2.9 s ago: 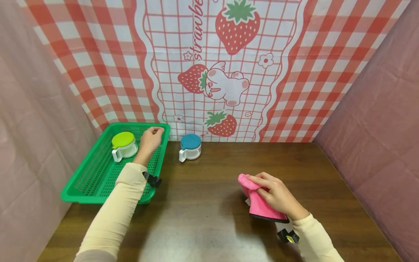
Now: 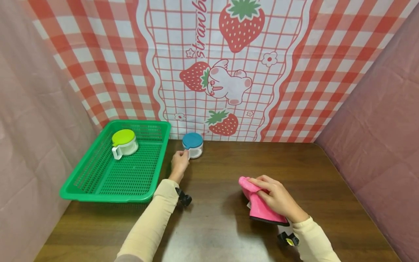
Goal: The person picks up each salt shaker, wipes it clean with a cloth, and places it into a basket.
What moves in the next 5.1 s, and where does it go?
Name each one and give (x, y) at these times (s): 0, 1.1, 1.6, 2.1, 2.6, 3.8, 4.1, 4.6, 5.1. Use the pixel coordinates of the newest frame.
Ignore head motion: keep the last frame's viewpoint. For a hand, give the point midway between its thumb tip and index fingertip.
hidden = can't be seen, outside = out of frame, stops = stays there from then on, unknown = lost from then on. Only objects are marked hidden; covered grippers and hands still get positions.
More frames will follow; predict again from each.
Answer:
salt shaker with blue lid: (193, 146) (194, 147) (194, 149) (195, 151) (195, 153) (201, 155) (203, 156) (207, 157) (208, 159)
pink cloth with black trim: (260, 202) (261, 203) (260, 203) (259, 203) (259, 202) (259, 199) (259, 199) (257, 198) (254, 196)
left hand: (191, 151) (198, 157) (196, 157) (196, 158) (195, 159) (200, 159) (202, 161) (204, 163) (206, 166)

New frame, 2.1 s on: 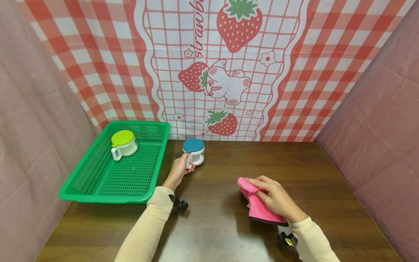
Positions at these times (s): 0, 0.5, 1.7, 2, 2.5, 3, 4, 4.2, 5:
salt shaker with blue lid: (194, 151) (194, 154) (200, 155) (202, 156) (206, 157) (208, 159) (217, 165) (218, 165) (221, 168)
pink cloth with black trim: (259, 202) (259, 202) (258, 199) (258, 199) (256, 197) (254, 195) (247, 192) (247, 191) (240, 191)
left hand: (195, 158) (195, 159) (199, 160) (201, 161) (204, 163) (206, 166) (214, 170) (215, 170) (217, 174)
right hand: (254, 185) (254, 184) (254, 181) (254, 180) (253, 178) (252, 176) (247, 172) (247, 171) (242, 173)

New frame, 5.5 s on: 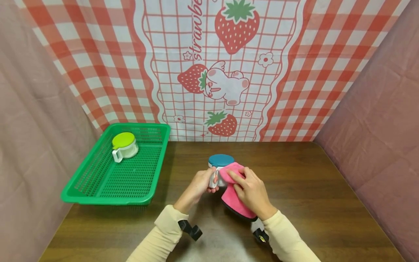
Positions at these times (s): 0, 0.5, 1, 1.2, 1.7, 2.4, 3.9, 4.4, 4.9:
salt shaker with blue lid: (221, 168) (222, 166) (218, 164) (217, 162) (215, 161) (218, 164) (214, 161) (211, 159) (215, 160)
left hand: (219, 174) (219, 172) (215, 169) (213, 168) (211, 166) (214, 170) (210, 168) (209, 167) (215, 170)

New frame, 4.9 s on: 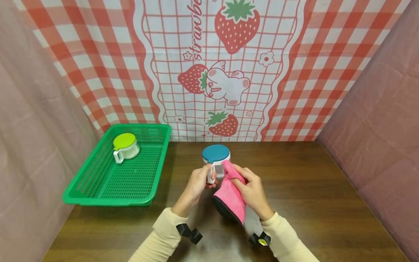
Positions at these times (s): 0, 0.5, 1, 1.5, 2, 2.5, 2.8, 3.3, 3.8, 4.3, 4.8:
salt shaker with blue lid: (215, 161) (216, 161) (217, 164) (219, 167) (221, 169) (221, 171) (223, 173) (223, 172) (221, 172) (218, 169) (214, 168)
pink cloth with black trim: (230, 193) (230, 191) (234, 191) (239, 188) (243, 187) (244, 186) (245, 189) (245, 188) (243, 190) (236, 194) (229, 201)
left hand: (216, 171) (217, 173) (217, 175) (216, 177) (216, 179) (212, 182) (211, 184) (212, 182) (210, 180) stops
right hand: (235, 171) (235, 169) (238, 169) (243, 166) (244, 164) (244, 165) (244, 167) (245, 167) (245, 169) (241, 172) (232, 179)

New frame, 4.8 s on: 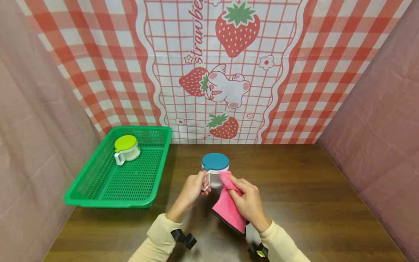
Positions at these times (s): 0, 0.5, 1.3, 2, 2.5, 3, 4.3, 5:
salt shaker with blue lid: (215, 170) (215, 171) (219, 174) (223, 183) stops
pink cloth with black trim: (229, 203) (232, 202) (239, 196) (247, 196) stops
left hand: (210, 179) (209, 180) (209, 184) (207, 189) (209, 185) stops
right hand: (232, 181) (237, 180) (242, 174) stops

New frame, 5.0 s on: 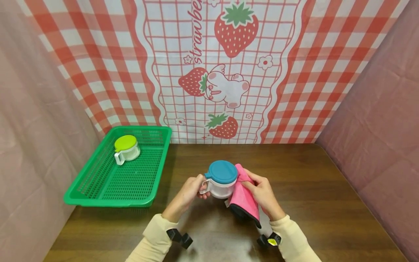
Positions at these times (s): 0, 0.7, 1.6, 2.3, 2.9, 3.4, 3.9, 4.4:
salt shaker with blue lid: (222, 179) (220, 179) (223, 189) (224, 191) (221, 185) (219, 184) (218, 182) (216, 181)
right hand: (244, 173) (244, 174) (243, 176) (244, 178) (245, 179) (245, 180) (244, 181) (242, 182)

